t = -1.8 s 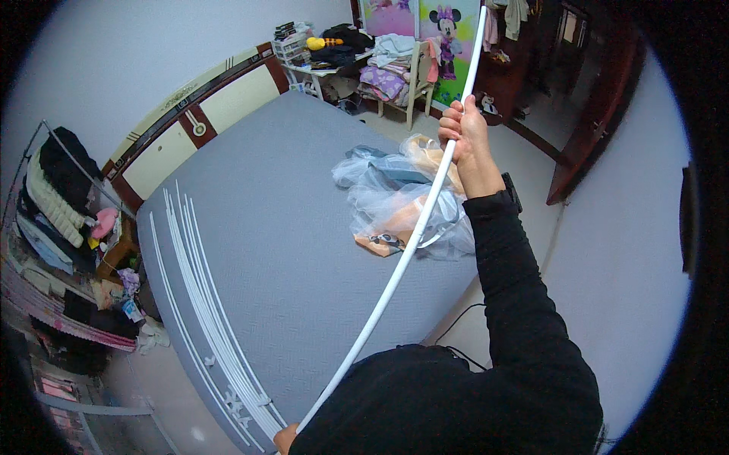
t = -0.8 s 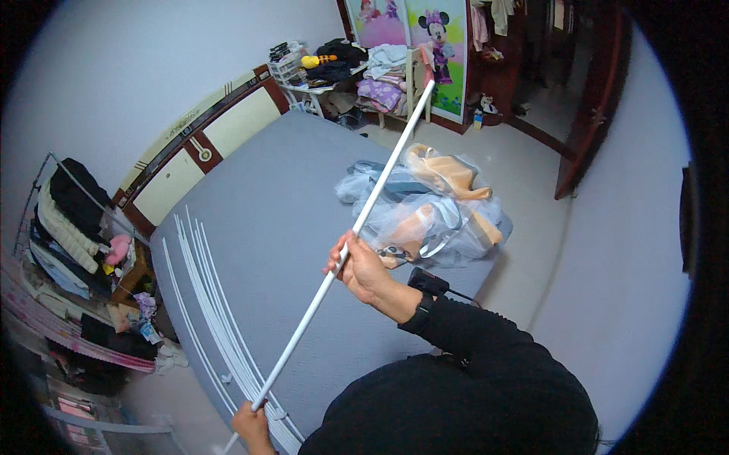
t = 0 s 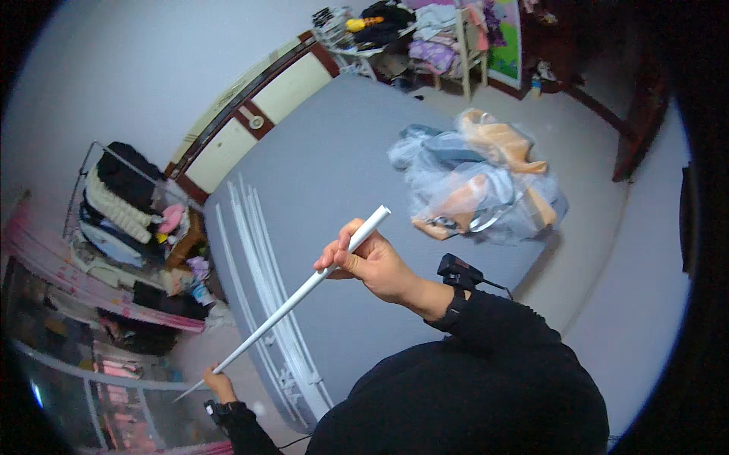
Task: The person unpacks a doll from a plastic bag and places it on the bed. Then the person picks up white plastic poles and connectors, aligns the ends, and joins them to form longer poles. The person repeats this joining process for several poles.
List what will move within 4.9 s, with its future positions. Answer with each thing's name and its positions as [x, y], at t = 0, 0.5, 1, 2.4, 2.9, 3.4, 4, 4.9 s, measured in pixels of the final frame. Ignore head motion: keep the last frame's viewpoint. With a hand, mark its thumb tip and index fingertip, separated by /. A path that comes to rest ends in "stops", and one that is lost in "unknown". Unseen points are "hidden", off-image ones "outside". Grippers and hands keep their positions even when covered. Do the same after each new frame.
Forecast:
long white telescopic pole: [256, 334] [238, 371] [255, 357] [360, 288] [386, 300] [395, 279] [414, 247] [417, 261]
left hand: [217, 367]/[215, 369] [222, 370]/[220, 377] [228, 361]/[225, 372] [299, 341]/[281, 347] [342, 375]/[336, 379] [332, 372]/[329, 381] [348, 375]/[351, 384] [353, 383]/[351, 387]
right hand: [337, 259]/[341, 255] [296, 359]/[289, 356] [515, 142]/[515, 131] [490, 161]/[483, 173] [484, 122]/[471, 145] [481, 114]/[462, 134] [458, 117]/[442, 137] [481, 78]/[467, 103]

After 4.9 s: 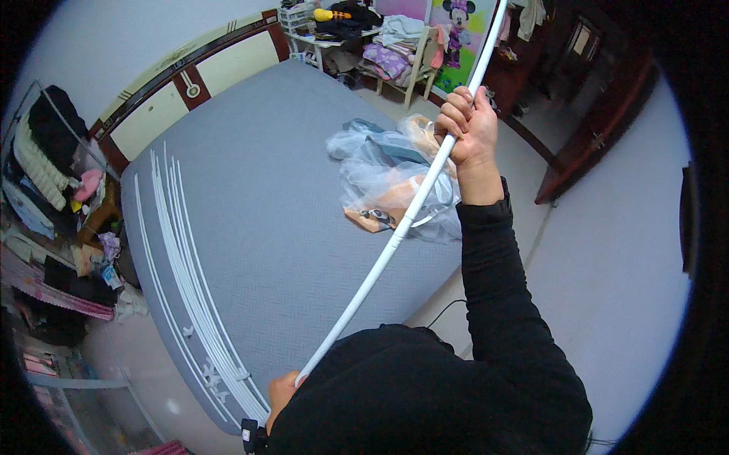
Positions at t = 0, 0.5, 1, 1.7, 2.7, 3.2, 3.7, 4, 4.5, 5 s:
long white telescopic pole: [398, 237] [396, 230] [392, 230] [394, 232] [395, 233] [397, 241] [407, 231] [407, 222] [402, 217] [410, 230]
left hand: [307, 375]/[303, 380] [307, 376]/[308, 381] [309, 376]/[307, 379] [301, 371]/[300, 377] [299, 371]/[293, 371] [293, 370]/[297, 372] [292, 372]/[295, 373] [289, 371]/[293, 374] [294, 374]/[292, 378] [294, 378]/[291, 384]
right hand: [481, 86]/[470, 101] [479, 76]/[464, 83] [473, 76]/[457, 78] [488, 60]/[470, 58] [500, 54]/[475, 40] [502, 55]/[479, 47] [510, 58]/[491, 53] [505, 70]/[488, 68] [498, 82]/[488, 88] [501, 67]/[487, 68]

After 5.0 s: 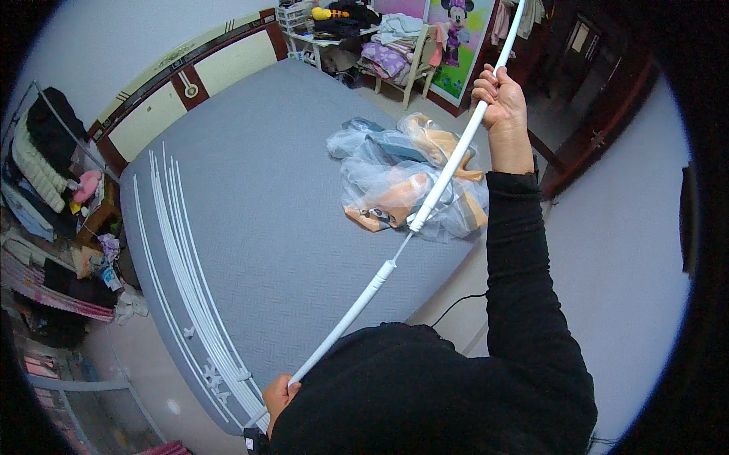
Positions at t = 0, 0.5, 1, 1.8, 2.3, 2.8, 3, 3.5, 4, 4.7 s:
long white telescopic pole: [412, 230] [407, 239] [395, 239] [393, 240] [390, 238] [378, 231] [368, 228] [378, 228] [362, 240] [338, 268]
left hand: [297, 379]/[294, 384] [295, 380]/[291, 385] [296, 378]/[292, 383] [295, 378]/[292, 384] [294, 378]/[289, 383] [287, 369]/[283, 369] [280, 369]/[278, 370] [290, 380]/[294, 388] [283, 368]/[276, 373] [276, 364]/[268, 369]
right hand: [502, 65]/[489, 67] [493, 70]/[478, 72] [487, 67]/[471, 70] [484, 69]/[468, 73] [486, 67]/[470, 70] [466, 92]/[446, 89] [448, 103]/[434, 106] [451, 104]/[431, 96] [438, 90]/[426, 94] [445, 113]/[432, 110]

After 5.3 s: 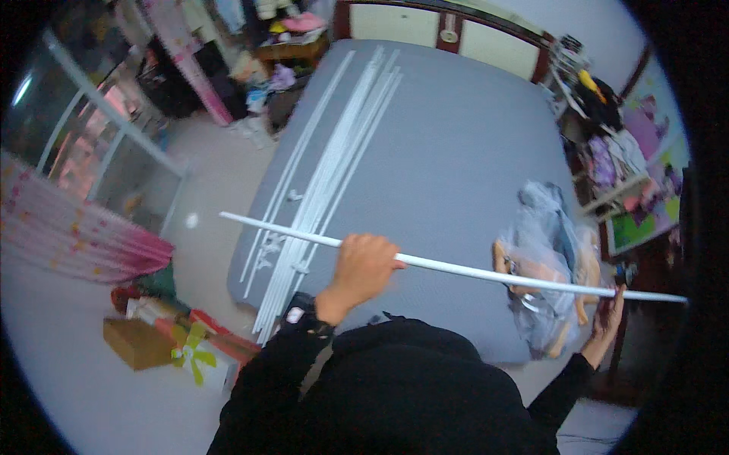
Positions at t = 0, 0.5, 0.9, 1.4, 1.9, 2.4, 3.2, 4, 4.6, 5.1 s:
long white telescopic pole: [458, 270] [513, 280] [555, 329] [531, 288] [500, 260] [491, 273] [488, 242] [598, 220] [628, 237] [505, 315]
left hand: [402, 265]/[389, 259] [390, 260]/[380, 254] [469, 335]/[443, 349] [465, 305]/[442, 308] [458, 279]/[439, 280] [290, 245]/[280, 242] [457, 210]/[442, 207] [536, 309]/[549, 288] unknown
right hand: [621, 290]/[618, 281] [628, 292]/[625, 288] [675, 296]/[667, 295] [649, 254]/[633, 258] [548, 252]/[531, 242] [657, 267]/[647, 273] [595, 360]/[572, 369] [621, 275]/[609, 280] [538, 168]/[540, 160] [445, 170]/[468, 185]

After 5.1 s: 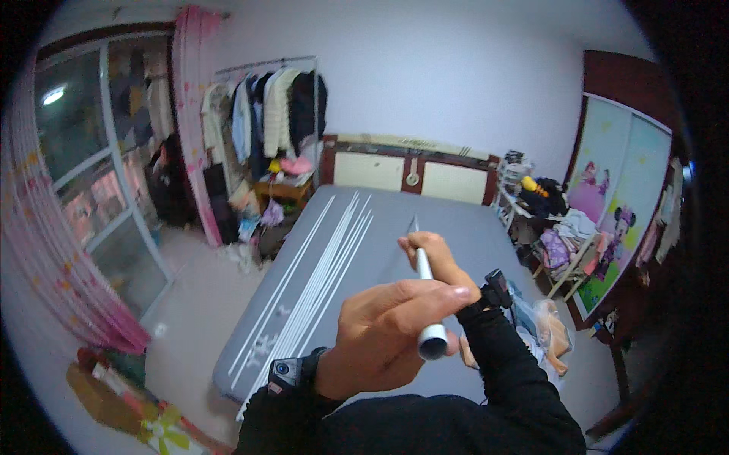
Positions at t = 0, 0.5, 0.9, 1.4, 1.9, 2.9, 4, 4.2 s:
long white telescopic pole: [420, 250] [418, 266] [415, 268] [358, 272] [340, 312] [408, 354] [387, 325] [387, 325]
long white telescopic pole: [333, 289] [333, 289] [333, 289] [333, 289] [333, 289] [333, 289] [329, 322] [328, 317]
left hand: [465, 349]/[453, 290] [443, 392]/[437, 355] [430, 408]/[415, 365] [166, 384]/[172, 359] [136, 438]/[140, 419] [343, 319]/[333, 285] [290, 393]/[285, 392] [294, 383]/[289, 389]
right hand: [399, 243]/[413, 252] [398, 253]/[413, 264] [393, 256]/[408, 265] [380, 284]/[377, 281] [350, 297]/[351, 306] [403, 343]/[402, 347] [385, 386]/[385, 389] [373, 380]/[373, 385]

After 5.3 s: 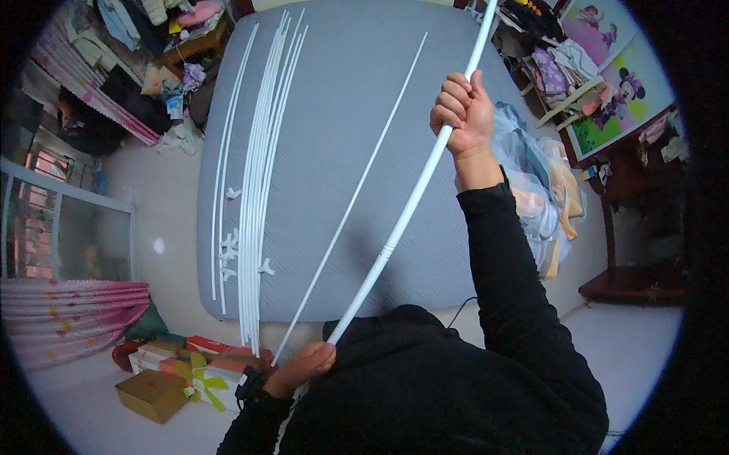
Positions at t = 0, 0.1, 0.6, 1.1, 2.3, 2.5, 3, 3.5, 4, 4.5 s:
long white telescopic pole: [401, 225] [408, 227] [425, 220] [470, 250] [459, 237] [457, 241] [451, 192] [454, 191] [459, 252] [445, 240]
left hand: [331, 346]/[330, 364] [334, 342]/[331, 358] [321, 321]/[309, 323] [355, 335]/[345, 361] [364, 344]/[353, 360] [362, 342]/[355, 358] [333, 323]/[333, 330] [334, 321]/[336, 328] [375, 345]/[371, 349] [364, 336]/[353, 338]
right hand: [477, 69]/[470, 91] [496, 73]/[486, 94] [556, 117]/[534, 124] [607, 124]/[595, 152] [590, 96]/[571, 87] [588, 95]/[578, 88] [557, 96]/[543, 89] [560, 100]/[542, 91] [599, 92]/[595, 113] [594, 98]/[579, 95]

